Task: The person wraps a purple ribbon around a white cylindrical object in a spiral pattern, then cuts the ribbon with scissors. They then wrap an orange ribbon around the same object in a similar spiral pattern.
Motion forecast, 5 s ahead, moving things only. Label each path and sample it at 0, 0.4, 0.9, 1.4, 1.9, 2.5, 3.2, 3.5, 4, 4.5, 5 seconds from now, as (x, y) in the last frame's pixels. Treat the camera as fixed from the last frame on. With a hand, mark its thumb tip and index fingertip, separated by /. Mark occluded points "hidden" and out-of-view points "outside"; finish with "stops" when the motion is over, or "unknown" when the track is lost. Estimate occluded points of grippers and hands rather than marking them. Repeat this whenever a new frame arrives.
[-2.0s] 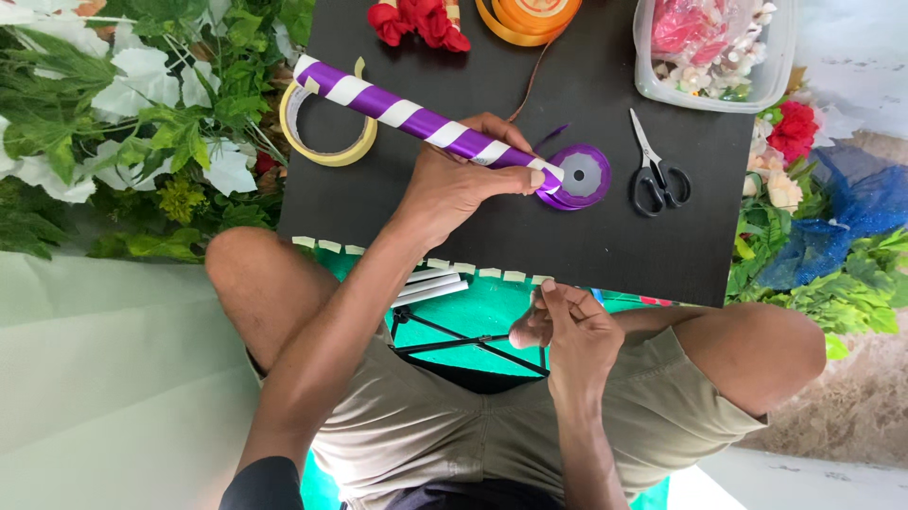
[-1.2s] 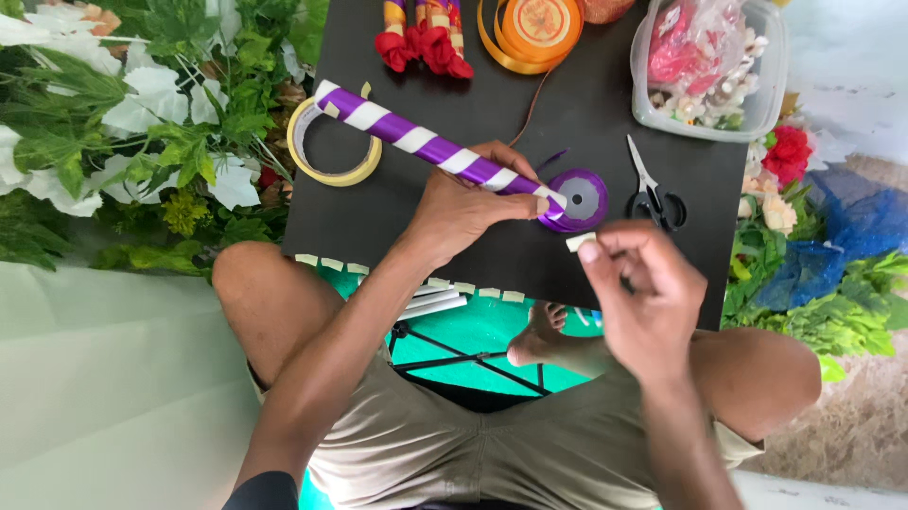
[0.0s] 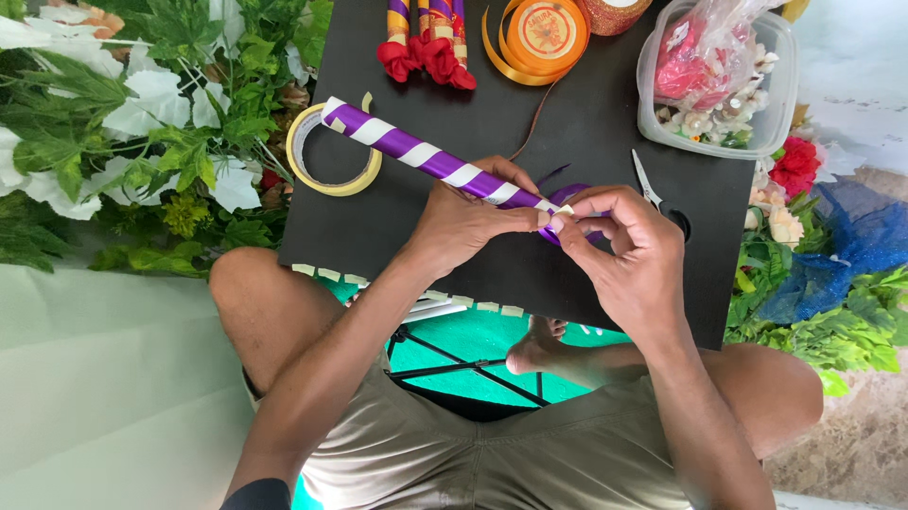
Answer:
white tube with purple spiral ribbon: (443, 164) (446, 165) (448, 165) (462, 163) (467, 164) (470, 154) (399, 141) (411, 146) (425, 154) (459, 173) (473, 211)
orange ribbon spool: (542, 33) (542, 33) (542, 33) (542, 33) (542, 33) (542, 33) (542, 33) (542, 33) (531, 39) (526, 85) (519, 87)
purple ribbon spool: (572, 205) (572, 205) (572, 205) (572, 205) (572, 205) (572, 205) (586, 179) (575, 174) stops
left hand: (545, 226)/(535, 192) (548, 225)/(538, 193) (539, 200)/(545, 192) (558, 220)/(554, 193) (557, 218)/(551, 198) (496, 145)/(521, 152) (374, 77)/(443, 108) (397, 78)/(449, 121) (400, 83)/(463, 126) (468, 111)/(499, 140) (496, 144)/(522, 190)
right hand: (555, 222)/(572, 213) (558, 218)/(571, 212) (553, 233)/(557, 206) (571, 227)/(569, 209) (561, 232)/(561, 217) (541, 251)/(544, 233) (575, 182)/(603, 161) (499, 87)/(514, 44) (500, 114)/(502, 108) (635, 185)/(644, 168) (564, 187)/(560, 186)

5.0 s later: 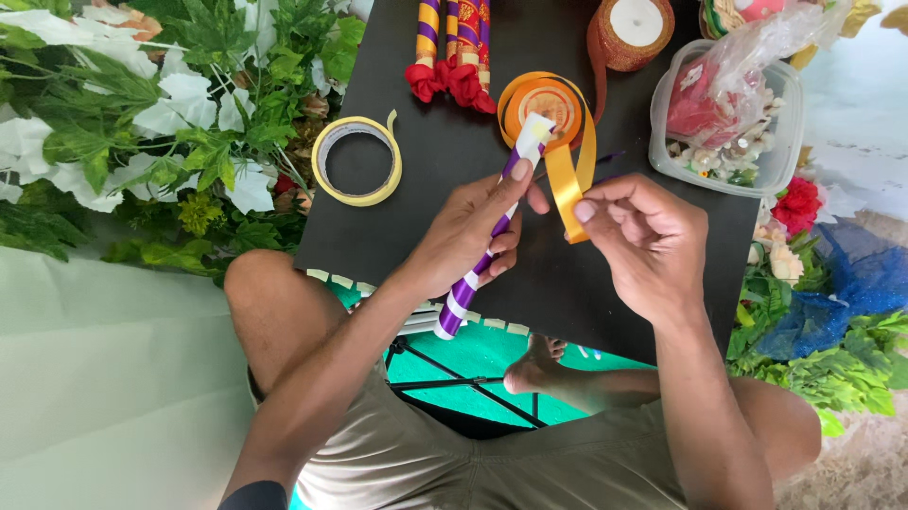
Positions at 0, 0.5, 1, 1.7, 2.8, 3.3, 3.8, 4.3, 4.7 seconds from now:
white tube with purple spiral ribbon: (492, 227) (506, 238) (514, 245) (514, 258) (502, 251) (488, 251) stops
left hand: (520, 165)/(540, 210) (530, 170)/(550, 220) (540, 185)/(555, 232) (551, 202)/(561, 235) (561, 208)/(558, 235) (567, 227)/(556, 237) (561, 228)/(553, 240) (560, 221)/(550, 235) (560, 219)/(552, 235)
right hand: (581, 209)/(577, 208) (561, 216)/(557, 213) (573, 201)/(571, 198) (578, 204)/(582, 204) (559, 219)/(567, 179) (583, 220)/(578, 184) (601, 223)/(595, 191) (594, 223)/(590, 190) (589, 221)/(585, 188)

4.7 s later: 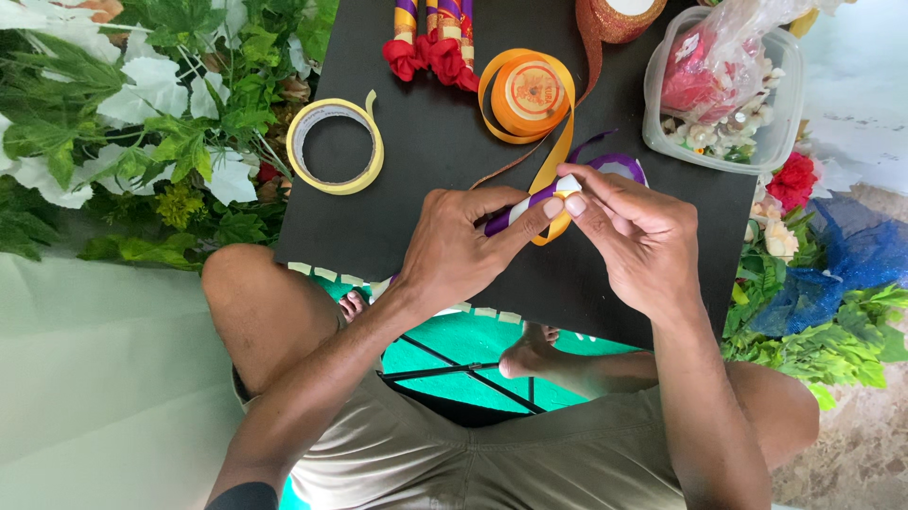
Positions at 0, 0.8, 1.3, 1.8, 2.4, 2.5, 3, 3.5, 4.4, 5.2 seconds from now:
white tube with purple spiral ribbon: (475, 238) (456, 217) (459, 219) (461, 229) (466, 235) (467, 235) (470, 239) stops
small piece of masking tape: (509, 317) (509, 317) (506, 319) (574, 268) (565, 195) stops
left hand: (550, 204)/(542, 221) (527, 176)/(463, 216) (525, 181)/(518, 204) (533, 194)/(523, 216) (552, 208)/(498, 243) (552, 207)/(497, 243) (559, 213)/(532, 242) (557, 212)/(526, 246) (556, 210)/(531, 245) (556, 206)/(540, 237)
right hand: (580, 205)/(575, 171) (520, 330)/(517, 330) (516, 322)/(511, 333) (585, 268)/(595, 262) (579, 202)/(577, 198) (578, 204)/(577, 197) (576, 209)/(577, 203) (574, 210)/(579, 201) (565, 213)/(549, 191) (573, 223)/(554, 183)

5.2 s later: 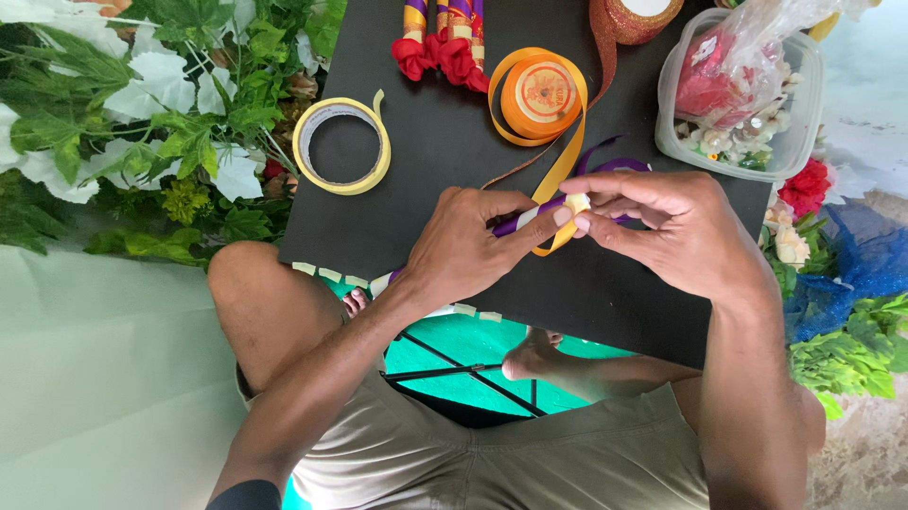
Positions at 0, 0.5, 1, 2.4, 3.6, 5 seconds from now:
white tube with purple spiral ribbon: (480, 245) (479, 245) (475, 243) (495, 247) (499, 252) (506, 254)
left hand: (566, 213)/(548, 243) (563, 218)/(536, 237) (564, 227)/(527, 224) (543, 170)/(546, 220) (535, 158)/(534, 203) (542, 158)/(560, 223)
right hand: (582, 229)/(564, 188) (583, 219)/(566, 193) (579, 202)/(567, 187) (553, 207)/(553, 215) (562, 201)/(564, 221) (562, 196)/(554, 205)

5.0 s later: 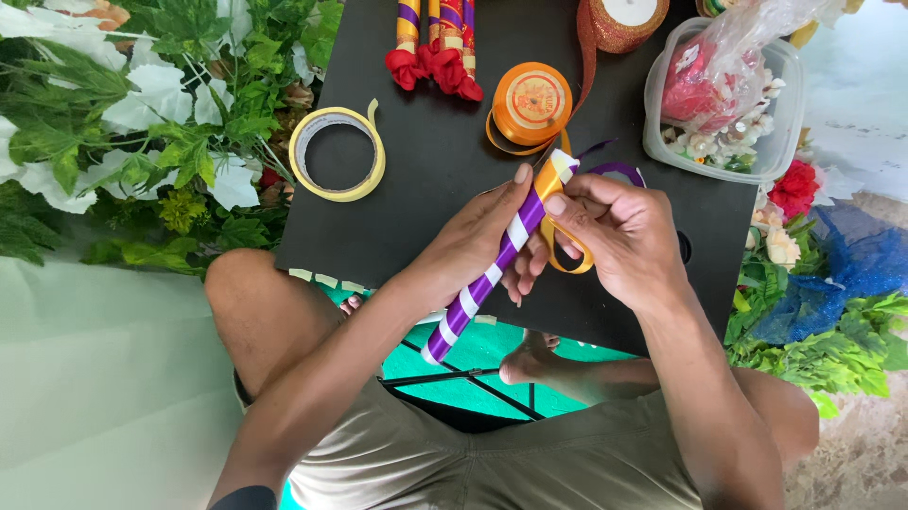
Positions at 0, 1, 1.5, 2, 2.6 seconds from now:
white tube with purple spiral ribbon: (499, 258) (494, 239) (499, 242) (499, 249) (500, 254)
left hand: (532, 164)/(551, 227) (523, 160)/(528, 225) (523, 158)/(532, 225) (519, 162)/(529, 231) (522, 161)/(524, 235)

